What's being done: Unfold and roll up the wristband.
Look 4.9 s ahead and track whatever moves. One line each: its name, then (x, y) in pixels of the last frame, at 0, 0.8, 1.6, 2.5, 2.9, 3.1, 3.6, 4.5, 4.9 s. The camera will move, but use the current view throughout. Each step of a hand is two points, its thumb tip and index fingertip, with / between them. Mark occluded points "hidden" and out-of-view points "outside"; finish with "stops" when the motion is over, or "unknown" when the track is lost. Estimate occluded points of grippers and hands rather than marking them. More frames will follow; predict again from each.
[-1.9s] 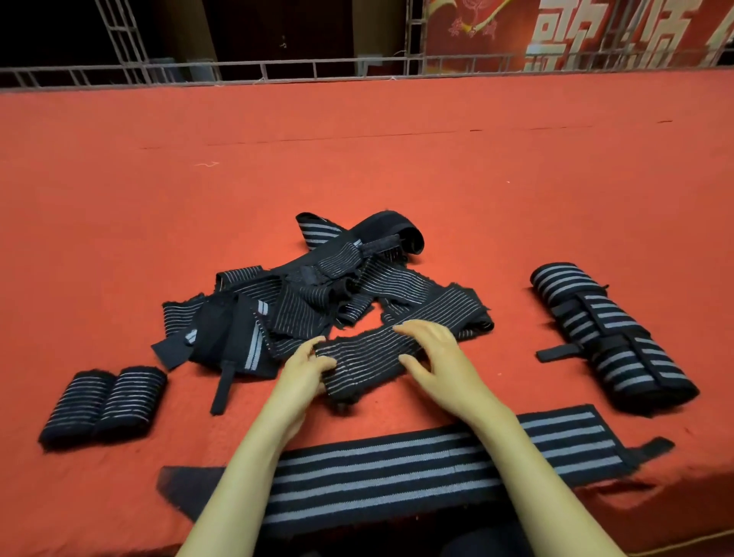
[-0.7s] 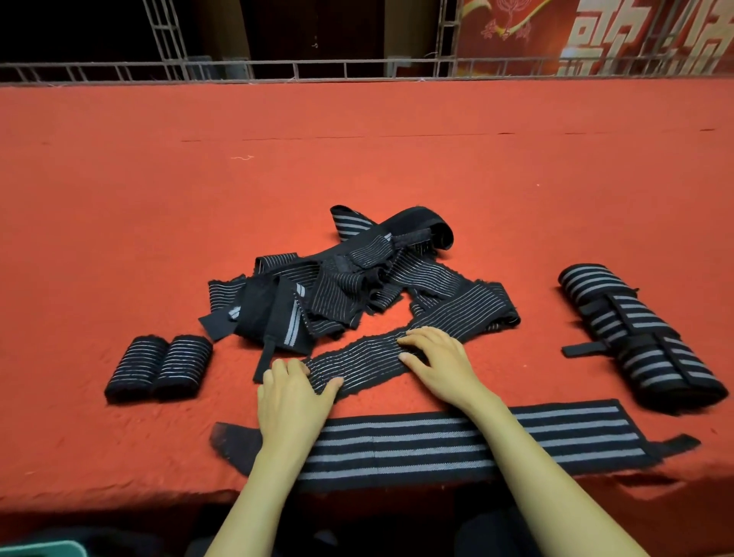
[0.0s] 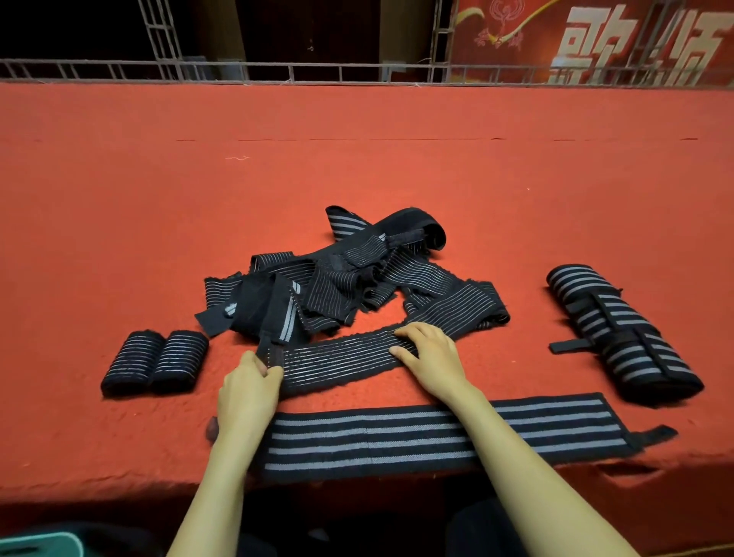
black pinstriped wristband: (384, 348) (386, 347) (422, 364) (424, 375) stops
black pinstriped wristband with velcro patch: (417, 273) (417, 273) (417, 273) (425, 277) (417, 266) (420, 267) (471, 269) (450, 283) (448, 275)
left hand: (271, 366)/(264, 373) (295, 380)/(299, 366) (307, 382)/(309, 366) (427, 316)/(428, 299) (427, 307)/(425, 296) (409, 295)/(414, 295) (390, 294)/(390, 286) (434, 291)/(451, 278) (412, 259)/(408, 258)
right hand: (392, 342)/(394, 327) (481, 308)/(473, 296) (548, 362)/(541, 346) (448, 299)/(453, 282) (453, 279)/(448, 281) (459, 277)/(451, 285) (501, 265)/(489, 276) (460, 278)/(462, 271) (480, 274)/(479, 255)

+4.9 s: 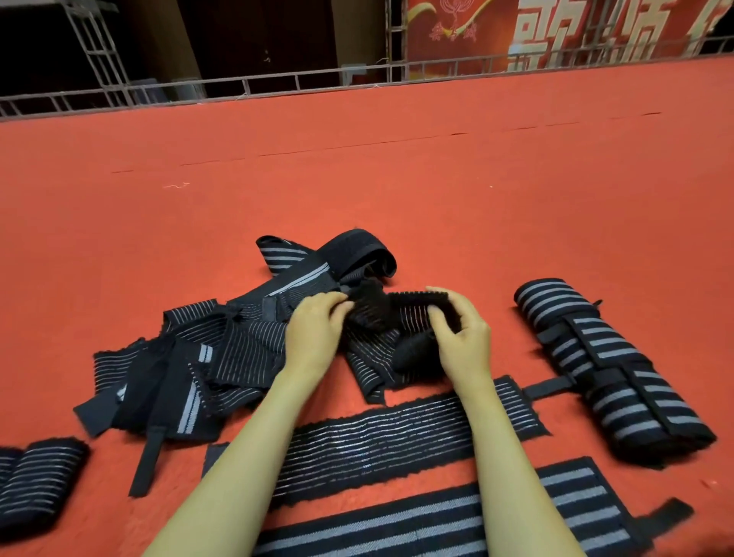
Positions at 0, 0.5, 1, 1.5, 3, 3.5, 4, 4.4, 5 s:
black pinstriped wristband with velcro patch: (396, 312) (371, 332) (340, 381) (327, 412) (352, 455) (371, 445) stops
left hand: (349, 300)/(346, 297) (344, 292)/(343, 329) (296, 376)/(312, 360) (202, 454)/(203, 425) (219, 482)/(210, 448) (222, 479)/(216, 450) (215, 469)/(198, 478) (220, 468)/(193, 460) (240, 476)/(250, 458)
right hand: (430, 311)/(424, 290) (392, 322)/(389, 313) (367, 402)/(369, 334) (428, 369)/(450, 337) (511, 418)/(511, 389) (280, 473)/(282, 431) (284, 469)/(299, 437) (264, 511)/(258, 473) (268, 505)/(266, 465)

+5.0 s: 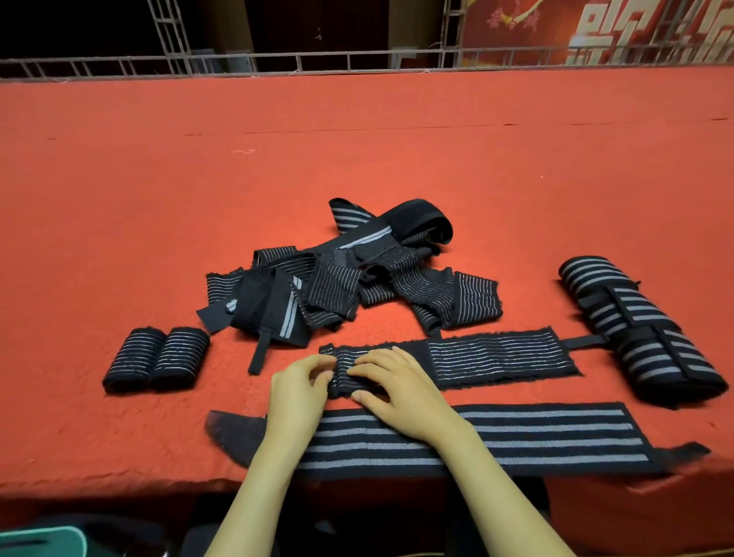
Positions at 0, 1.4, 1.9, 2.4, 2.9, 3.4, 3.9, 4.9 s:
black pinstriped wristband with velcro patch: (436, 362) (459, 359) (450, 359) (436, 363) (440, 365) (397, 369) (411, 367) (385, 371)
left hand: (328, 370)/(336, 359) (363, 384)/(357, 362) (347, 366)/(338, 359) (360, 368)/(353, 364) (355, 383)/(343, 362) (334, 370)/(322, 354) (359, 373)/(371, 366) (350, 373)/(342, 352)
right hand: (353, 390)/(348, 366) (386, 383)/(386, 375) (383, 391)/(383, 376) (379, 391)/(386, 379) (379, 394)/(370, 367) (378, 391)/(373, 366) (385, 382)/(387, 369) (384, 382)/(390, 372)

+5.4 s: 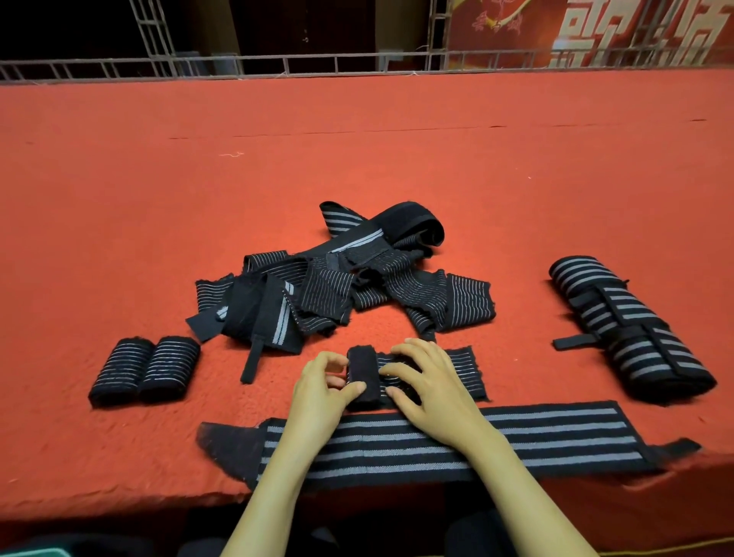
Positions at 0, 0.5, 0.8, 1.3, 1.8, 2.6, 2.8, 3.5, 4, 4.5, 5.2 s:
black pinstriped wristband: hidden hidden hidden hidden hidden hidden hidden (409, 364) (387, 362) (411, 354) (398, 354)
black pinstriped wristband with velcro patch: (384, 376) (381, 373) (365, 373) (391, 374) (397, 369) (402, 362) (409, 365) (409, 364) (387, 362) (411, 354) (398, 354)
left hand: (363, 384)/(353, 365) (363, 374)/(347, 351) (347, 373)/(333, 356) (358, 372)/(377, 359) (378, 370)/(359, 354) (411, 367)/(395, 349) (405, 357)/(413, 352) (407, 366)/(384, 352) (386, 361)/(377, 344) (409, 351)/(410, 342) (395, 364)/(396, 328)
right hand: (389, 385)/(384, 371) (385, 388)/(381, 376) (379, 391)/(379, 374) (424, 358)/(441, 359) (451, 345)/(456, 358) (435, 352)/(444, 351) (436, 352)/(444, 349) (426, 354)/(431, 340) (407, 363)/(401, 348) (424, 345)/(414, 350) (416, 370)/(405, 327)

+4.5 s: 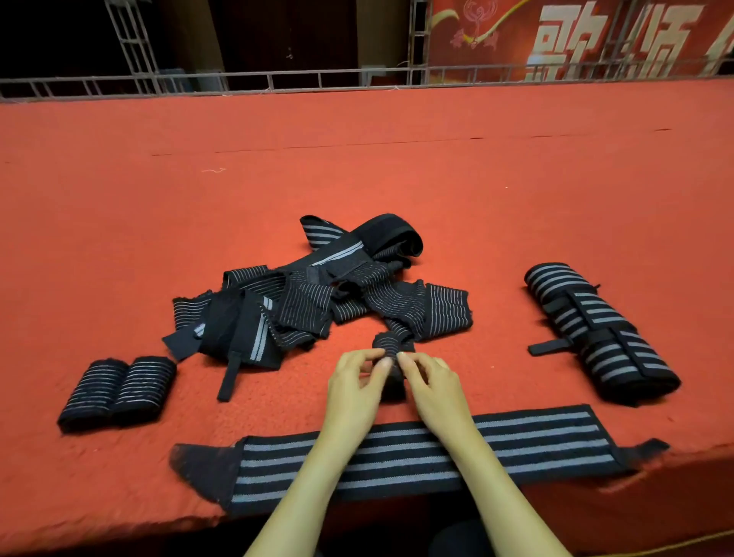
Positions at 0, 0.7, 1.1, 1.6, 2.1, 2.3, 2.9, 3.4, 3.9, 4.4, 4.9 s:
black pinstriped wristband: (390, 365) (376, 366) (375, 369) (315, 363) (126, 361) (65, 382) (79, 392) (72, 386) (55, 397) stops
black pinstriped wristband with velcro patch: (390, 365) (376, 366) (375, 369) (315, 363) (126, 361) (65, 382) (79, 392) (72, 386) (55, 397) stops
black pinstriped wristband: (423, 307) (423, 307) (423, 307) (423, 307) (423, 307) (423, 307) (423, 307) (423, 307) (423, 307) (422, 303) (413, 327)
left hand: (386, 363)/(387, 354) (372, 376)/(372, 340) (364, 380)/(374, 348) (315, 377)/(309, 352) (109, 378)/(87, 368) (44, 391)/(23, 387) (53, 398)/(50, 393) (56, 386)/(56, 370) (297, 342)/(302, 332) (357, 334)/(356, 312) (375, 314)/(384, 271)
right hand: (402, 356)/(393, 361) (393, 381)/(381, 339) (382, 382)/(375, 339) (324, 368)/(324, 335) (157, 382)/(164, 346) (127, 410)/(128, 370) (125, 412)/(103, 378) (140, 404)/(127, 368) (347, 341)/(344, 323) (404, 325)/(413, 305) (422, 309)/(423, 327)

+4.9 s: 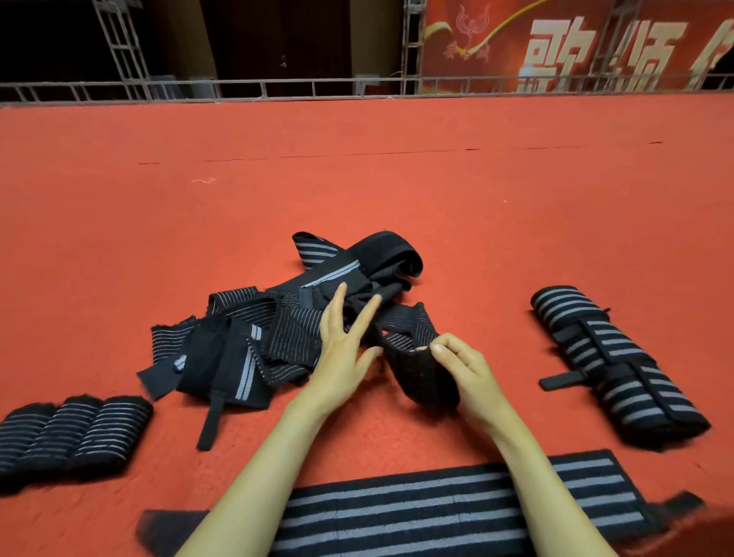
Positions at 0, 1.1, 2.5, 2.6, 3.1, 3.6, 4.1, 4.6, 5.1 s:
black pinstriped wristband: (419, 365) (395, 424) (402, 420) stops
black pinstriped wristband: (295, 334) (295, 334) (295, 334) (287, 335) (294, 304) (324, 343) (303, 343) stops
black pinstriped wristband: (404, 322) (404, 322) (404, 322) (404, 322) (404, 322) (404, 322) (405, 330) (436, 277) (445, 293)
wide black wrap with grey stripes: (222, 362) (222, 362) (222, 362) (213, 352) (223, 342) (220, 363) stops
left hand: (375, 346)/(385, 299) (272, 436)/(287, 421) (268, 370)/(245, 352) (266, 374)/(249, 352) (251, 386)/(244, 335) (316, 362)/(307, 322) (284, 360)/(290, 323) (400, 315)/(379, 266) (384, 313)/(384, 303)
right hand: (428, 345)/(428, 363) (487, 380)/(492, 340) (283, 362)/(293, 321) (281, 363)/(288, 323) (362, 289)/(354, 291) (388, 319)/(385, 307) (403, 350)/(411, 345) (461, 261)/(457, 266) (489, 284)/(483, 283)

